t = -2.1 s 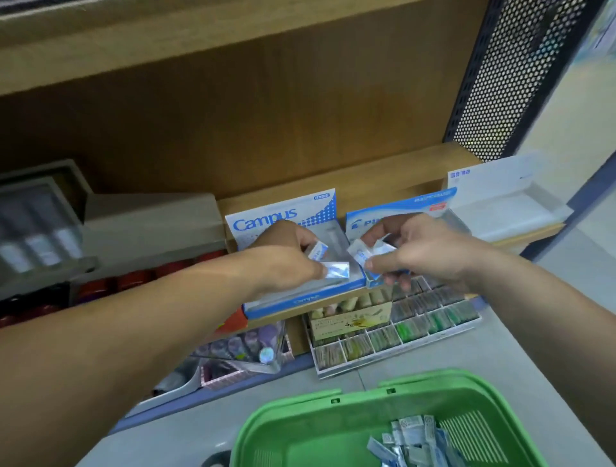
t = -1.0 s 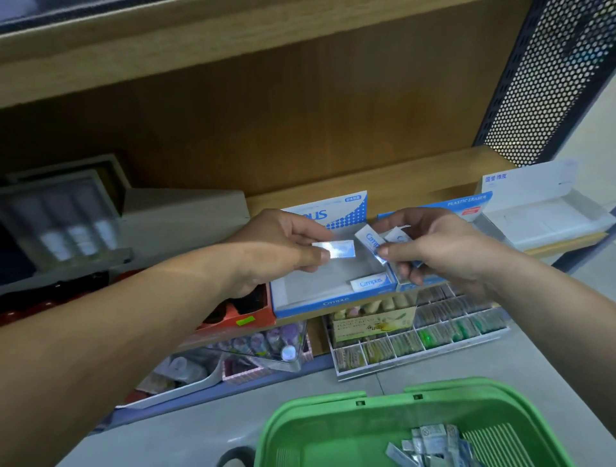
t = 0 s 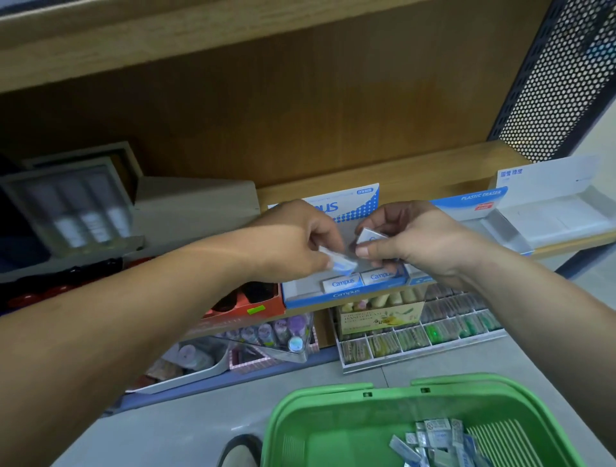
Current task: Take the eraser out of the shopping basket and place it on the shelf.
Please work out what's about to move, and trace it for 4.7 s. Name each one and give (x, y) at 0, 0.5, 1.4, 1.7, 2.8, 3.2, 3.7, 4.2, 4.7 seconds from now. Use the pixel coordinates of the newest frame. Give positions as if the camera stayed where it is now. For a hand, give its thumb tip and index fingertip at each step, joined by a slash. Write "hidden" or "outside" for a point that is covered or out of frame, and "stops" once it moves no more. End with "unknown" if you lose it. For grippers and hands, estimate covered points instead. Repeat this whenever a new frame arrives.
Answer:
white and blue Campus eraser: (339, 260) (307, 290) stops
white and blue Campus eraser: (372, 239) (369, 256) (375, 264) stops
white and blue Campus eraser: hidden hidden hidden hidden hidden hidden hidden (448, 453) outside
left hand: (335, 257)/(344, 250) (313, 281)/(306, 276) (320, 307)/(309, 286) (338, 307)/(337, 276) outside/(419, 425) outside/(397, 450) outside outside outside
right hand: (358, 258)/(361, 243) (366, 260)/(358, 247) (373, 296)/(348, 259) (377, 308)/(362, 248) outside/(445, 431) outside/(456, 455) outside/(445, 442) outside/(455, 459) outside

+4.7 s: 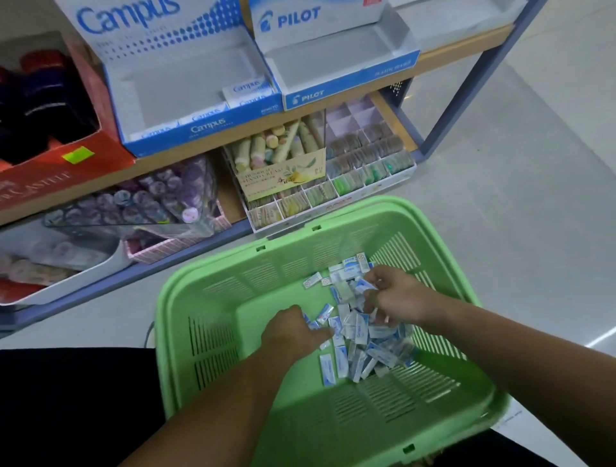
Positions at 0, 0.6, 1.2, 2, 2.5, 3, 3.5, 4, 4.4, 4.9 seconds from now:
white and blue Campus eraser: hidden hidden (266, 159) (169, 21) (197, 94) (200, 103) stops
white and blue Campus eraser: hidden hidden (229, 130) (113, 2) (175, 71) (148, 3) (149, 26) (155, 102) (156, 118) hidden
white and blue Campus eraser: (365, 286) (340, 276) (290, 109) (219, 11) (226, 35) (226, 44) (206, 17) (217, 43) (217, 52) (205, 7)
left hand: (332, 327)/(301, 324) (311, 304)/(301, 319) (264, 119)/(275, 165) (146, 22)/(155, 18) (180, 84)/(185, 89) (166, 3)/(171, 24) (111, 7)/outside (133, 72)/(133, 84) (157, 105)/(143, 107) (213, 37)/outside
right hand: (366, 294)/(364, 290) (344, 280)/(345, 275) (291, 136)/(289, 128) (243, 38)/(235, 20) (246, 54)/(238, 34) (250, 57)/(236, 43) (240, 42)/(210, 14) (233, 54)/(223, 41) (230, 62)/(222, 46) (220, 19)/(223, 33)

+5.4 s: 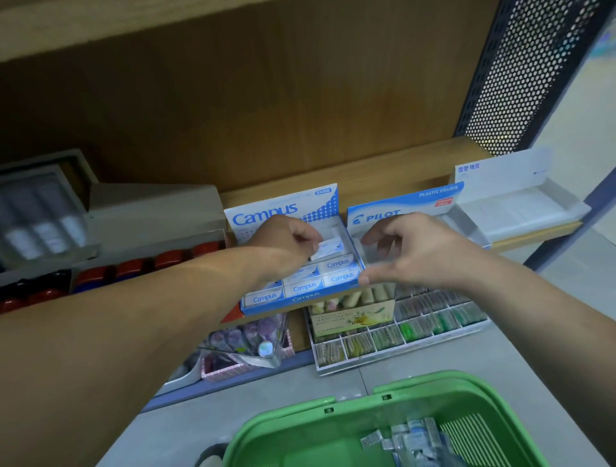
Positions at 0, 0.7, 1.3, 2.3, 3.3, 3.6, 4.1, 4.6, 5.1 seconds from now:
white and blue Campus eraser: hidden hidden hidden hidden (379, 438) (360, 356) (282, 238) (299, 260) (298, 263)
white and blue Campus eraser: hidden hidden hidden hidden outside (311, 403) (295, 337) (283, 289) (274, 251)
white and blue Campus eraser: hidden hidden hidden hidden (429, 427) (417, 361) (350, 230) (352, 231) (327, 227)
white and blue Campus eraser: hidden hidden hidden hidden (441, 457) (440, 411) (363, 263) (367, 258) (349, 256)
left hand: (318, 243)/(323, 241) (322, 272)/(333, 263) outside outside (378, 455)/(387, 449) (362, 388)/(357, 366) (271, 234)/(275, 225) (291, 252)/(292, 255) (281, 260)/(292, 225)
right hand: (356, 281)/(366, 250) (381, 317)/(381, 275) outside outside (418, 426)/(414, 441) (410, 350)/(386, 373) (351, 222)/(358, 234) (353, 231)/(360, 234) (328, 230)/(333, 234)

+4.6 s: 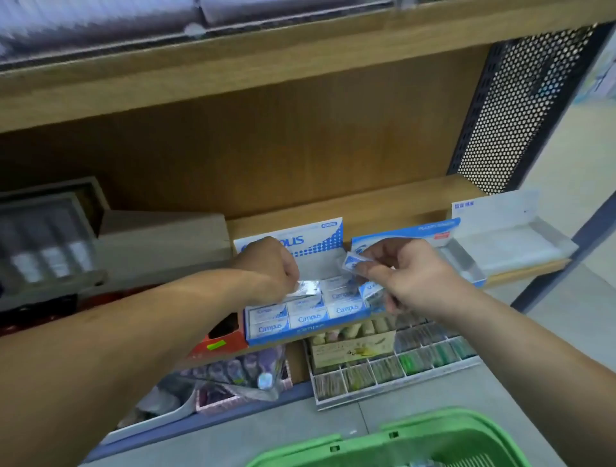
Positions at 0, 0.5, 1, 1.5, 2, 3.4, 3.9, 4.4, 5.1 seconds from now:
white and blue Campus eraser: (292, 317) (282, 281) (255, 265) (266, 268) (265, 297) stops
white and blue Campus eraser: (356, 263) (333, 258) (294, 280) (303, 265) (321, 269) (325, 255) (337, 261) (334, 273) (334, 273)
white and blue Campus eraser: (371, 289) (354, 287) (315, 297) (326, 289) (344, 289) (380, 262) (387, 260) (372, 258) (302, 278)
left hand: (296, 282)/(297, 284) (288, 290)/(298, 255) (260, 276)/(256, 246) (266, 267)/(271, 251) (270, 288)/(280, 283) (319, 241)/(318, 246) (331, 258)/(335, 246) (301, 254)/(325, 248) (294, 269)/(298, 276)
right hand: (357, 262)/(364, 266) (334, 261)/(338, 265) (300, 278)/(301, 278) (305, 262)/(308, 263) (324, 268)/(326, 270) (374, 268)/(372, 252) (396, 264)/(394, 259) (379, 259)/(380, 255) (326, 289)/(325, 265)

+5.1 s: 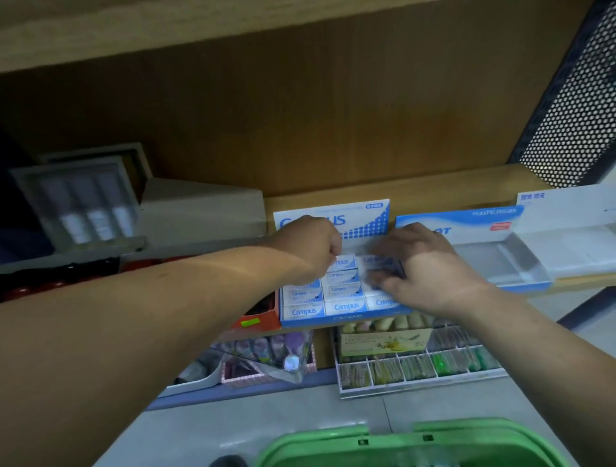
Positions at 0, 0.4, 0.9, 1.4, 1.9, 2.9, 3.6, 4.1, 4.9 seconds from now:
small white and blue eraser: hidden hidden hidden hidden hidden hidden hidden (447, 401) (392, 253)
white and blue Campus eraser: hidden hidden hidden hidden hidden outside outside (405, 380) (353, 238)
bunch of white and blue erasers: hidden hidden hidden hidden hidden outside outside (542, 426) (451, 287)
left hand: (332, 254)/(336, 261) (326, 250)/(342, 250) outside outside outside outside outside (445, 422)/(458, 393) (382, 261)/(379, 252)
right hand: (367, 278)/(365, 252) (363, 281)/(367, 252) outside outside outside outside outside (502, 432)/(489, 367) (401, 255)/(409, 262)

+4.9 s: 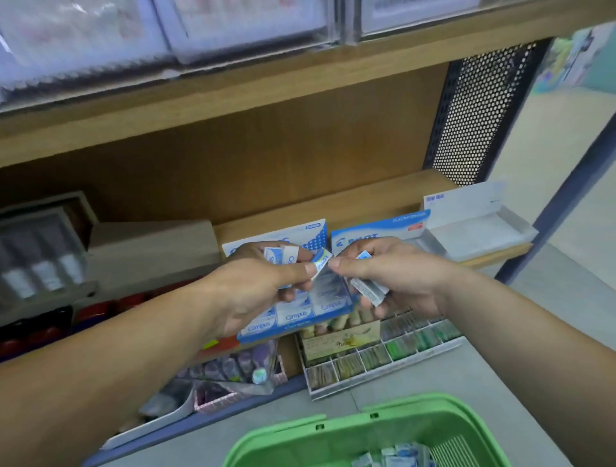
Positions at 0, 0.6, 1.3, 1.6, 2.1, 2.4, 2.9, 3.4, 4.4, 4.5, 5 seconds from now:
small white and blue eraser: (321, 262) (437, 259) hidden hidden hidden hidden hidden hidden hidden hidden hidden
white and blue Campus eraser: (283, 255) (424, 243) (406, 243) (352, 257) (274, 264) (267, 268) (251, 285) (251, 286) hidden hidden hidden
white and blue Campus eraser: hidden hidden (379, 240) (317, 247) hidden hidden hidden (259, 246) (313, 255) stops
bunch of white and blue erasers: (368, 283) (476, 272) (464, 251) (395, 258) (363, 251) (351, 265) (350, 265) (342, 260) (369, 259) (369, 260) (364, 250)
left hand: (313, 270)/(311, 263) (438, 258)/(423, 250) (407, 263)/(399, 255) (361, 278)/(353, 260) (274, 260)/(269, 262) (266, 262)/(265, 261) (256, 275)/(262, 268) (274, 257)/(279, 241) (303, 250)/(305, 252) (304, 250)/(308, 254) (296, 252)/(303, 258)
right hand: (326, 263)/(335, 267) (440, 285)/(449, 254) (427, 248)/(430, 237) (358, 253)/(359, 250) (327, 261)/(339, 251) (317, 286)/(326, 267) (314, 274)/(323, 264) (333, 279)/(319, 249) (332, 287)/(344, 254) (332, 288)/(343, 254) (357, 271)/(341, 238)

